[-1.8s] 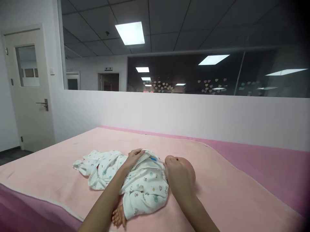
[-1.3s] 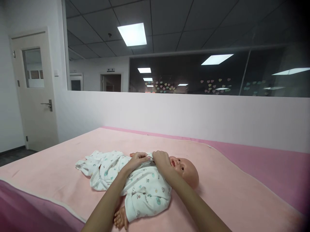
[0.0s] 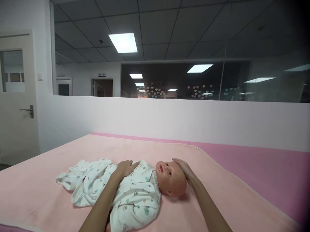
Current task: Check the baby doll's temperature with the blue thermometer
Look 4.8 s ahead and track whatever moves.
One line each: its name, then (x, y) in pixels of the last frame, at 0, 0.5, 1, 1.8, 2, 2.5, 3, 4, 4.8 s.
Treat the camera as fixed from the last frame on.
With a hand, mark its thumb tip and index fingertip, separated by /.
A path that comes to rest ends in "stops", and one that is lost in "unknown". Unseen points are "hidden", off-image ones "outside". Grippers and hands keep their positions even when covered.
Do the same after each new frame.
right hand: (174, 158)/(172, 158) (172, 163)/(167, 165) (171, 164)/(166, 165) (173, 163)/(171, 168) (172, 163)/(167, 166) (172, 163)/(170, 168) (172, 162)/(167, 159) (173, 162)/(169, 169) (173, 163)/(167, 167)

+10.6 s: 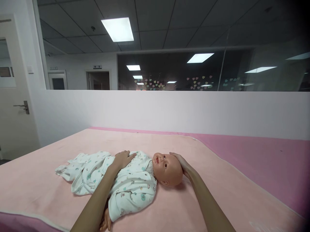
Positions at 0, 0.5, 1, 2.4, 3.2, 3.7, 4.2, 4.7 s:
left hand: (135, 153)/(129, 160) (135, 153)/(129, 160) (135, 153)/(130, 160) (135, 153)/(130, 160) (135, 153)/(130, 159) (135, 154)/(132, 157) (142, 169)/(144, 163) (141, 160)/(141, 162)

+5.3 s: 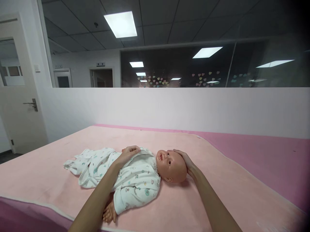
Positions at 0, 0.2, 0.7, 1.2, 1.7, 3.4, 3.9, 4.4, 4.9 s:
blue-tipped thermometer: hidden hidden hidden hidden (143, 150) (141, 150) (166, 167) (168, 196) (166, 190)
left hand: (141, 148)/(140, 153) (140, 148)/(140, 152) (136, 144)/(137, 148) (144, 156)/(144, 149) (142, 153)/(144, 152) (130, 146)/(133, 146) (143, 159)/(147, 151) (148, 162)/(150, 159) (145, 156)/(147, 155)
right hand: (173, 150)/(168, 151) (175, 144)/(173, 147) (149, 153)/(147, 154) (147, 153)/(145, 154) (145, 152)/(144, 155) (157, 150)/(156, 147) (192, 176)/(193, 169) (177, 202)/(178, 196) (149, 164)/(145, 160)

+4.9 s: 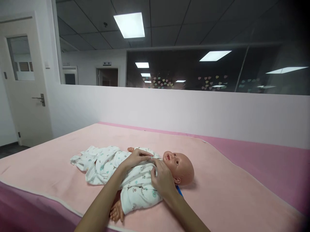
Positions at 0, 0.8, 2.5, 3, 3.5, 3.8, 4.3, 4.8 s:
left hand: (152, 158)/(154, 156) (152, 162)/(154, 159) (153, 165)/(153, 161) (153, 165)/(153, 161) (152, 164)/(153, 161) (152, 163)/(152, 165) (152, 164)/(155, 160) (152, 163)/(155, 159)

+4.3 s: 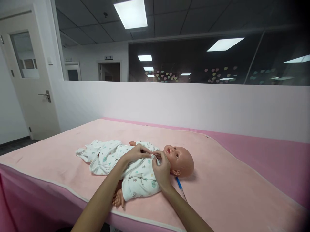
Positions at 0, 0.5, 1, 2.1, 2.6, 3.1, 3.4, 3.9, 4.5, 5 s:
left hand: (152, 156)/(156, 154) (152, 156)/(156, 152) (153, 154)/(156, 154) (150, 152)/(151, 149) (150, 150)/(152, 147) (152, 155)/(154, 151) (152, 154)/(155, 153) (154, 160)/(154, 155) (152, 160)/(155, 156) (147, 150)/(147, 151)

